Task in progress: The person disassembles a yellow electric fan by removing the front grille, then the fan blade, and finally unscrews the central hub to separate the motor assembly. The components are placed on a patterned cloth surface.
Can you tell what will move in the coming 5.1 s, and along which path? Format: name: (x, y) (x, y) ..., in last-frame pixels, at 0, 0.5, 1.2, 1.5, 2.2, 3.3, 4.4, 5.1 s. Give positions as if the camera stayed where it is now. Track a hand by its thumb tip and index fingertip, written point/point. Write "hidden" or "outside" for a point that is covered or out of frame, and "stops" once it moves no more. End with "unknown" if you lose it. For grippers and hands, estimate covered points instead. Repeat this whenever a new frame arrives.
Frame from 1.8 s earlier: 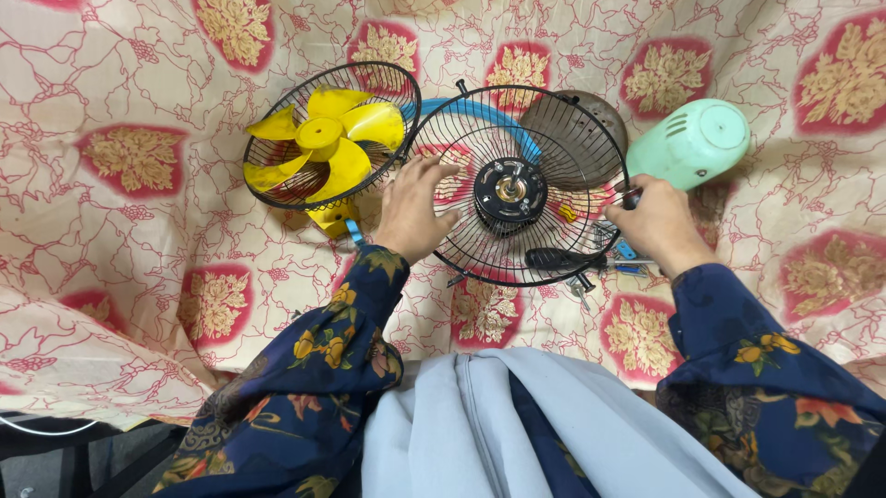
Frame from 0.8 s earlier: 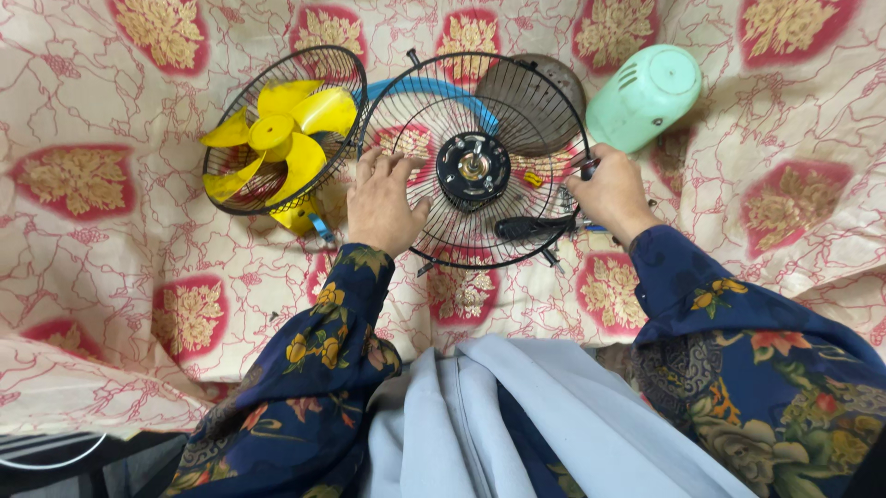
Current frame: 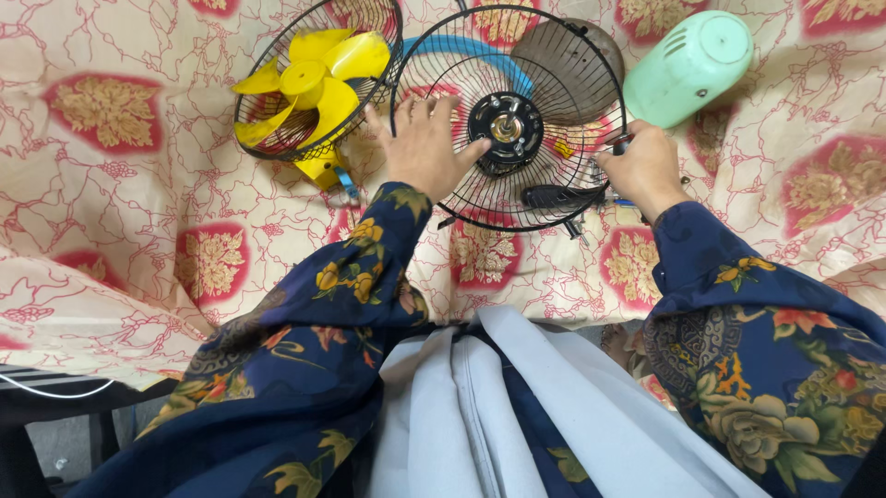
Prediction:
screwdriver with red and black handle: (620, 148) (644, 211) (637, 203) (651, 208) (605, 31) (563, 48) (542, 57) (542, 55)
left hand: (485, 147)/(453, 100) (526, 98)/(520, 85) (436, 125)/(418, 88) (495, 134)/(474, 96) (513, 143)/(513, 126) (514, 144)/(509, 134) (521, 150)/(511, 140) (524, 148)/(504, 142)
right hand: (600, 157)/(616, 145) (613, 137)/(618, 144) (613, 134)/(613, 131) (621, 120)/(624, 123) outside outside (535, 9)/outside (525, 32)/outside

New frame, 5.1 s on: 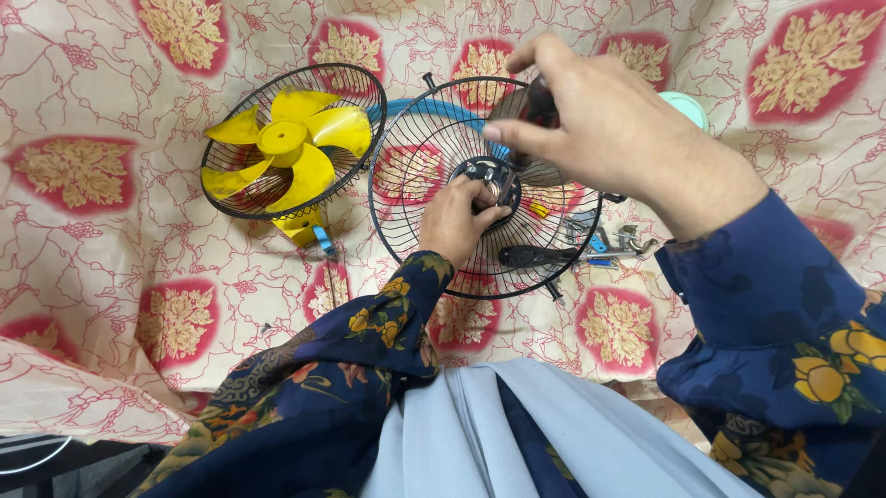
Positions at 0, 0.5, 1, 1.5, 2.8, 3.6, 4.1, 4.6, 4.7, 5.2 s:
right hand: (508, 127)/(525, 71) (527, 168)/(507, 138) (522, 140)/(521, 112) (529, 135)/(556, 100) (531, 120)/(552, 101) (539, 149)/(522, 128) (526, 136)/(532, 106) (527, 121)/(543, 93) (527, 133)/(528, 106) (529, 118)/(547, 94)

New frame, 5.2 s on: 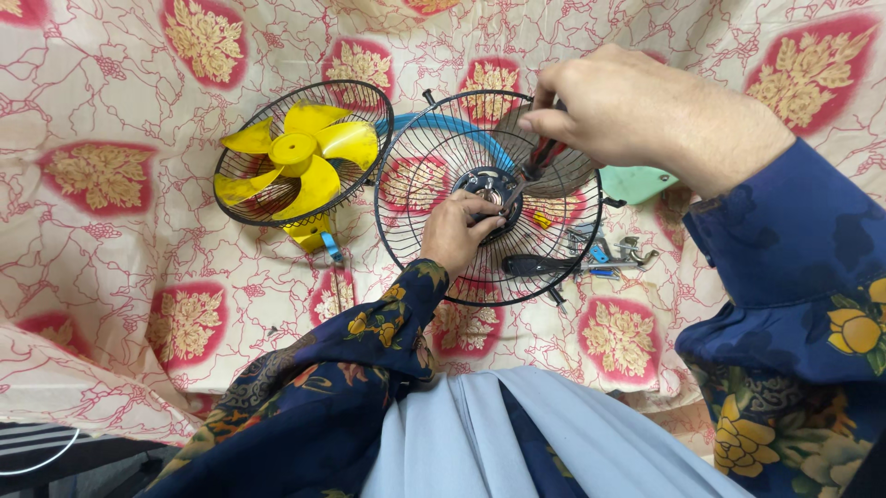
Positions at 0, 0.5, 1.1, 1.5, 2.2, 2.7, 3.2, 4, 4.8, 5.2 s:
right hand: (528, 130)/(545, 107) (517, 140)/(534, 110) (524, 142)/(538, 110) (519, 165)/(523, 120) (523, 142)/(531, 114) (509, 139)/(533, 116) (514, 150)/(528, 106) (539, 155)/(526, 126) (541, 165)/(523, 125) (553, 154)/(539, 128)

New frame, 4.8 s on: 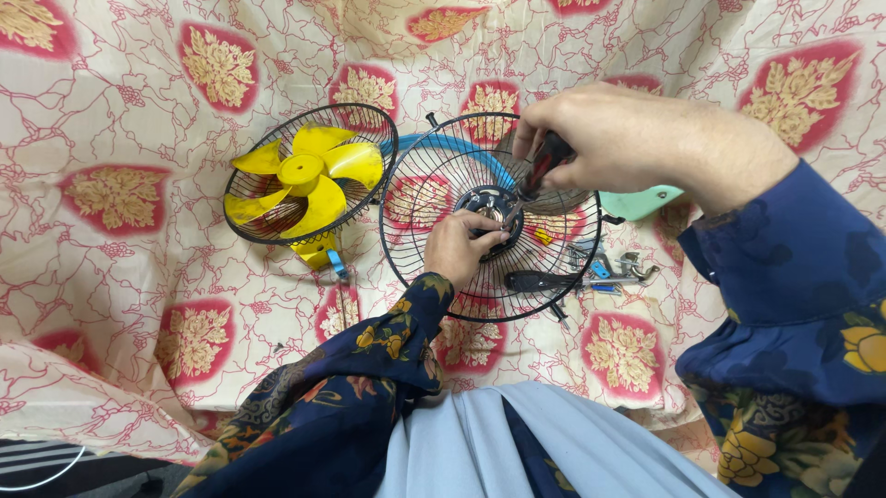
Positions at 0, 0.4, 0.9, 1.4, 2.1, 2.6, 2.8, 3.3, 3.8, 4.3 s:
screwdriver with red and black handle: (539, 172) (543, 171) (537, 172) (543, 170) (594, 220) (538, 198) (508, 193) (496, 184) (500, 176) (514, 184)
left hand: (505, 237)/(497, 229) (509, 236)/(493, 230) (503, 235)/(498, 225) (505, 235)/(499, 223) (509, 236)/(492, 232) (503, 233)/(485, 229) (491, 236)/(484, 227) (486, 229)/(480, 223) (492, 233)/(486, 222) (498, 233)/(486, 230)
right hand: (540, 184)/(521, 146) (550, 173)/(536, 149) (534, 163)/(539, 138) (532, 148)/(551, 125) (632, 237)/(615, 210) (516, 242)/(543, 240) (487, 238)/(514, 226) (481, 224)/(508, 217) (490, 223)/(507, 209) (492, 226)/(514, 215)

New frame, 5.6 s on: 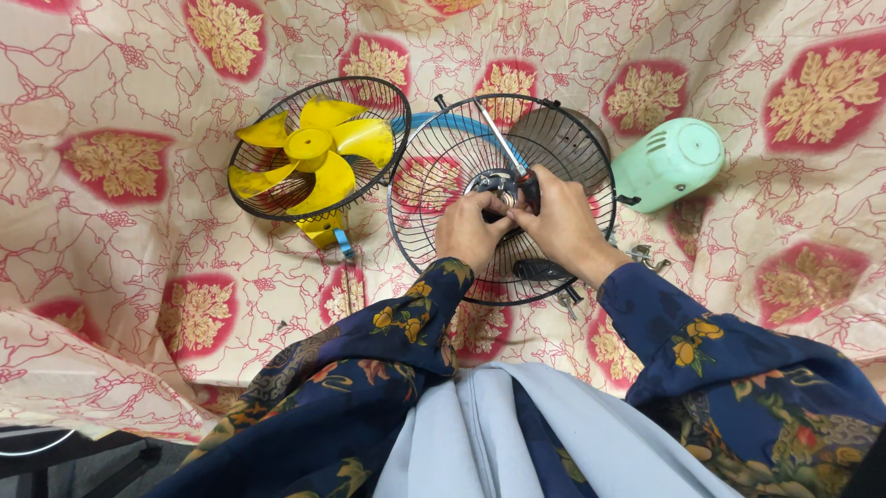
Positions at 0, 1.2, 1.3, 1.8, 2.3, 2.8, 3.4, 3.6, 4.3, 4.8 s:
screwdriver with red and black handle: (522, 172) (510, 177) (524, 173) (569, 195) (563, 194) (556, 198) (559, 202) (557, 205) (561, 198) (563, 154)
left hand: (513, 220)/(501, 213) (512, 223)/(506, 212) (512, 219)/(509, 206) (526, 221)/(512, 215) (523, 220)/(525, 212) (524, 223)/(517, 214) (521, 226)/(519, 218) (520, 226)/(518, 220) (476, 189)/(477, 172) (487, 189)/(487, 179)
right hand: (512, 211)/(527, 194) (514, 212)/(523, 190) (513, 208)/(525, 192) (537, 200)/(541, 216) (534, 219)/(545, 216) (530, 231)/(544, 226) (527, 233)/(537, 234) (526, 234)/(536, 235) (528, 231)/(540, 226) (539, 187)/(550, 178)

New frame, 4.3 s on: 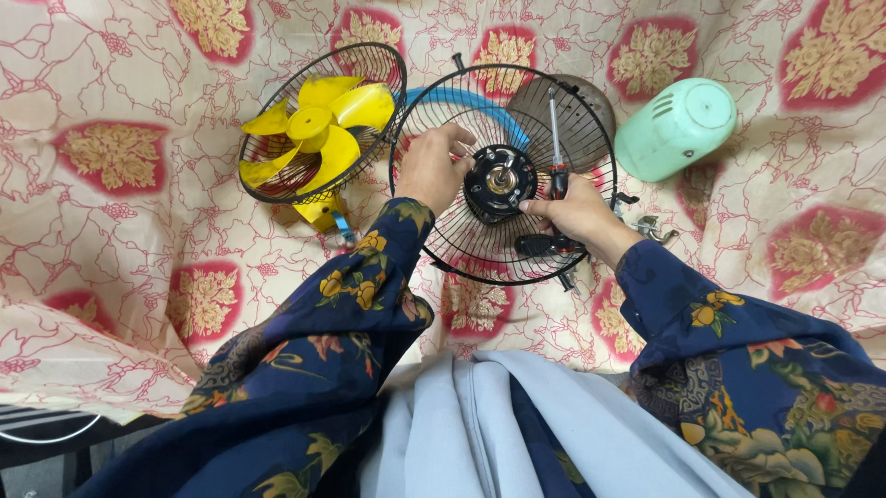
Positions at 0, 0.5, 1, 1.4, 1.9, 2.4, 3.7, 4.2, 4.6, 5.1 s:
screwdriver with red and black handle: (558, 170) (558, 123) (548, 75) (518, 104) (510, 101) (503, 106) (494, 97) stops
right hand: (524, 206)/(537, 200) (534, 159)/(545, 149) (554, 69)/(581, 33) (514, 89)/(541, 50) (504, 89)/(531, 51) (494, 93)/(516, 57) (477, 67)/(497, 40) (490, 88)/(475, 64) (464, 68)/(492, 18) (501, 95)/(480, 68)

